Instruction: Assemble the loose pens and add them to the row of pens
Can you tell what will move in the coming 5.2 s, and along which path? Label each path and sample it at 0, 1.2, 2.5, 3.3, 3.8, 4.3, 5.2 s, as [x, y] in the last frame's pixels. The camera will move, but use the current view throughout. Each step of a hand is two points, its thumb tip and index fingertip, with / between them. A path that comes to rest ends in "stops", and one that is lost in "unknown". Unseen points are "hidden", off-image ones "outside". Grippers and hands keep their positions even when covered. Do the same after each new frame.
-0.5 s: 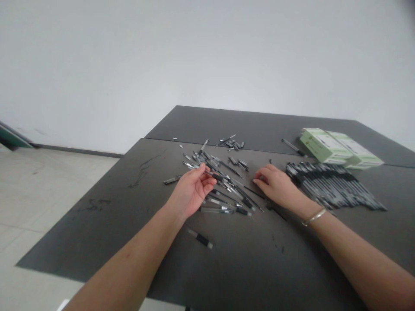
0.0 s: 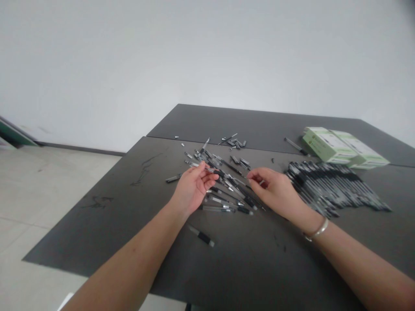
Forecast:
clear pen barrel with black grip: [211, 169] [202, 166] [209, 168] [227, 170] [229, 171] [234, 174] [240, 178]
small silver pen tip: hidden hidden hidden [224, 212] [259, 190] [268, 185] [267, 188]
clear pen barrel with black grip: [202, 237] [202, 237] [198, 252] [211, 225] stops
left hand: [205, 163]/[208, 167] [195, 160]/[199, 164] [205, 162]/[207, 167] [225, 161]/[226, 165] [226, 163]/[226, 167] [232, 169]/[233, 171] [241, 173]/[244, 175]
right hand: [253, 182]/[248, 181] [205, 194]/[203, 194] [217, 261]/[209, 256] [233, 228]/[225, 229] [259, 192]/[259, 192] [272, 186]/[269, 185] [267, 193]/[266, 189]

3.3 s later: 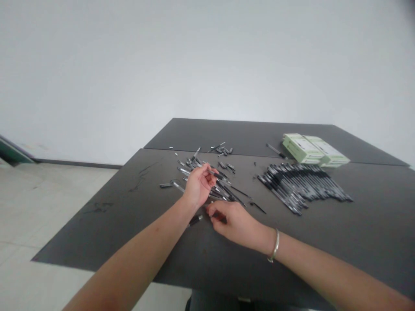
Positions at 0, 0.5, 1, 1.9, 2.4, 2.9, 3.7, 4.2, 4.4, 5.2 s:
clear pen barrel with black grip: [211, 172] [213, 173] [216, 175] [220, 177] [222, 179] stops
small silver pen tip: [209, 208] [237, 187] [245, 183] [244, 185] stops
left hand: [209, 165]/[210, 168] [210, 167]/[211, 170] [214, 171]/[216, 173] [220, 174]/[223, 175] [224, 178]/[227, 177] stops
right hand: [217, 221]/[210, 222] [237, 189]/[238, 189] [247, 183]/[246, 183] [244, 189]/[243, 186] [245, 185]/[242, 190] [244, 187]/[240, 192] [246, 184]/[243, 199] [246, 185]/[243, 200] [244, 187]/[242, 195] [244, 187]/[245, 199]

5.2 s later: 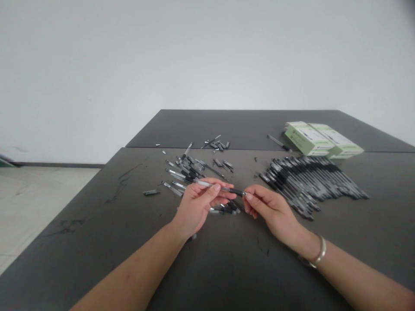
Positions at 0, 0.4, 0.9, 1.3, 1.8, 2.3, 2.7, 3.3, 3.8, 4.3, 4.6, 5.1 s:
clear pen barrel with black grip: [219, 187] [219, 186] [206, 179] [201, 177] [195, 180] [202, 193] [210, 206] [215, 210] [216, 210] [200, 181] [200, 181] [206, 180]
small silver pen tip: [245, 194] [244, 190] [228, 184] [224, 183] [216, 201] [208, 221] [200, 234] [201, 238] [211, 245] [229, 185] [229, 183] hidden
clear pen cap with clip: hidden hidden hidden hidden [227, 167] [227, 163] [232, 168] [242, 172] [238, 177] [239, 177] [238, 179] [235, 180]
left hand: [222, 187]/[226, 187] [219, 182]/[223, 182] [202, 170]/[205, 175] [197, 167]/[199, 174] [198, 168]/[200, 177] [208, 173]/[213, 185] [222, 187]/[228, 200] [231, 199]/[234, 210] [227, 194]/[226, 207] [201, 172]/[203, 177] stops
right hand: [246, 195]/[247, 208] [250, 187]/[247, 198] [259, 182]/[256, 185] [259, 209]/[257, 208] [245, 179]/[243, 180] [228, 170]/[230, 170] [233, 171]/[230, 164] [242, 171]/[243, 171] [241, 175]/[239, 169] [241, 176]/[239, 172] [240, 178]/[239, 174] [234, 182]/[234, 179]

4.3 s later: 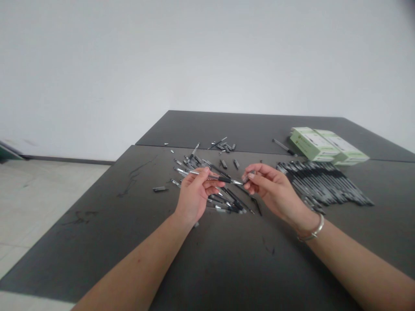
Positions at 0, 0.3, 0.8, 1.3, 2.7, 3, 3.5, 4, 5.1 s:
clear pen barrel with black grip: [213, 177] [214, 177] [218, 176] [223, 178] [266, 174] [278, 194] [281, 200] [271, 197] [271, 197]
clear pen cap with clip: [249, 175] [248, 177] [244, 179] [243, 183] [274, 154] [263, 174] [264, 180] hidden hidden
left hand: [212, 169]/[213, 175] [212, 170]/[212, 174] [214, 171]/[215, 174] [216, 173]/[219, 176] [216, 174]/[216, 172] [216, 175]/[213, 172] [209, 171]/[207, 168] [206, 171]/[205, 167] [204, 169]/[203, 167]
right hand: [250, 176]/[248, 172] [249, 176]/[248, 173] [243, 181]/[243, 178] [241, 183]/[243, 182] [267, 154]/[266, 164] [260, 176]/[268, 182] [267, 185]/[270, 185] [235, 191]/[237, 194] [235, 192]/[237, 197]

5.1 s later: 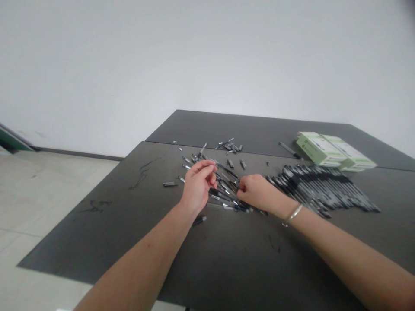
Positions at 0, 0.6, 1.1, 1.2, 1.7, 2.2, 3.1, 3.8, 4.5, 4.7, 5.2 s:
thin black ink refill: [243, 190] [225, 175] [211, 171] [209, 173] [211, 176] [237, 172] [255, 207] [256, 210] [255, 210] [253, 207] [249, 199]
pair of clear pen barrels with black grips: hidden hidden hidden hidden [209, 186] [223, 180] [219, 177] [218, 175] [221, 177] [227, 181] [229, 184]
left hand: [215, 166]/[214, 164] [202, 160]/[199, 158] [196, 158]/[193, 156] [196, 159]/[193, 156] [196, 159]/[193, 157] [217, 162]/[216, 160] [217, 162]/[212, 157] [216, 163]/[212, 156] [219, 164]/[213, 157] [223, 166]/[217, 161] [224, 169]/[218, 165]
right hand: [242, 190]/[243, 196] [232, 184]/[230, 181] [210, 182]/[213, 180] [209, 186]/[212, 184] [212, 188]/[214, 188] [228, 185]/[229, 190] [251, 203]/[246, 215] [252, 210]/[249, 221] [250, 208]/[245, 218] [247, 207]/[240, 202] [250, 196]/[242, 196]

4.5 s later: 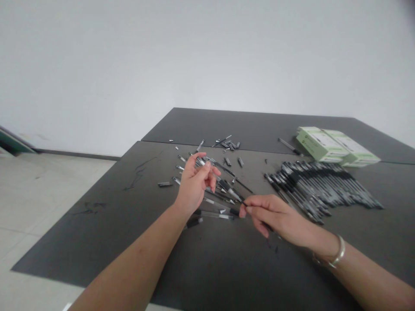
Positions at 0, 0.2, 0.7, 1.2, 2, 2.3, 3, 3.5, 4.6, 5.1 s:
thin black ink refill: [251, 210] [249, 207] [245, 199] hidden hidden hidden hidden hidden hidden hidden
pair of clear pen barrels with black grips: [215, 176] [222, 181] [224, 183] [224, 183] [219, 178] [218, 178] [219, 178] [220, 177] stops
small silver pen tip: hidden hidden hidden hidden hidden [232, 200] [244, 198] [244, 194] [245, 194] [246, 190]
left hand: [213, 163]/[208, 156] [218, 165]/[212, 159] [219, 168]/[214, 164] [216, 167]/[210, 164] [212, 167]/[207, 164] [211, 167]/[209, 165] [213, 167]/[209, 162] [214, 166]/[208, 161] [218, 166]/[210, 160] [220, 168]/[211, 162]
right hand: [245, 208]/[241, 218] [242, 207]/[236, 202] [245, 196]/[238, 195] [247, 199]/[248, 194] [240, 195]/[239, 202] [235, 203]/[232, 202] [245, 196]/[246, 194] [244, 199]/[244, 194] [244, 199]/[245, 196] [246, 193]/[244, 194]

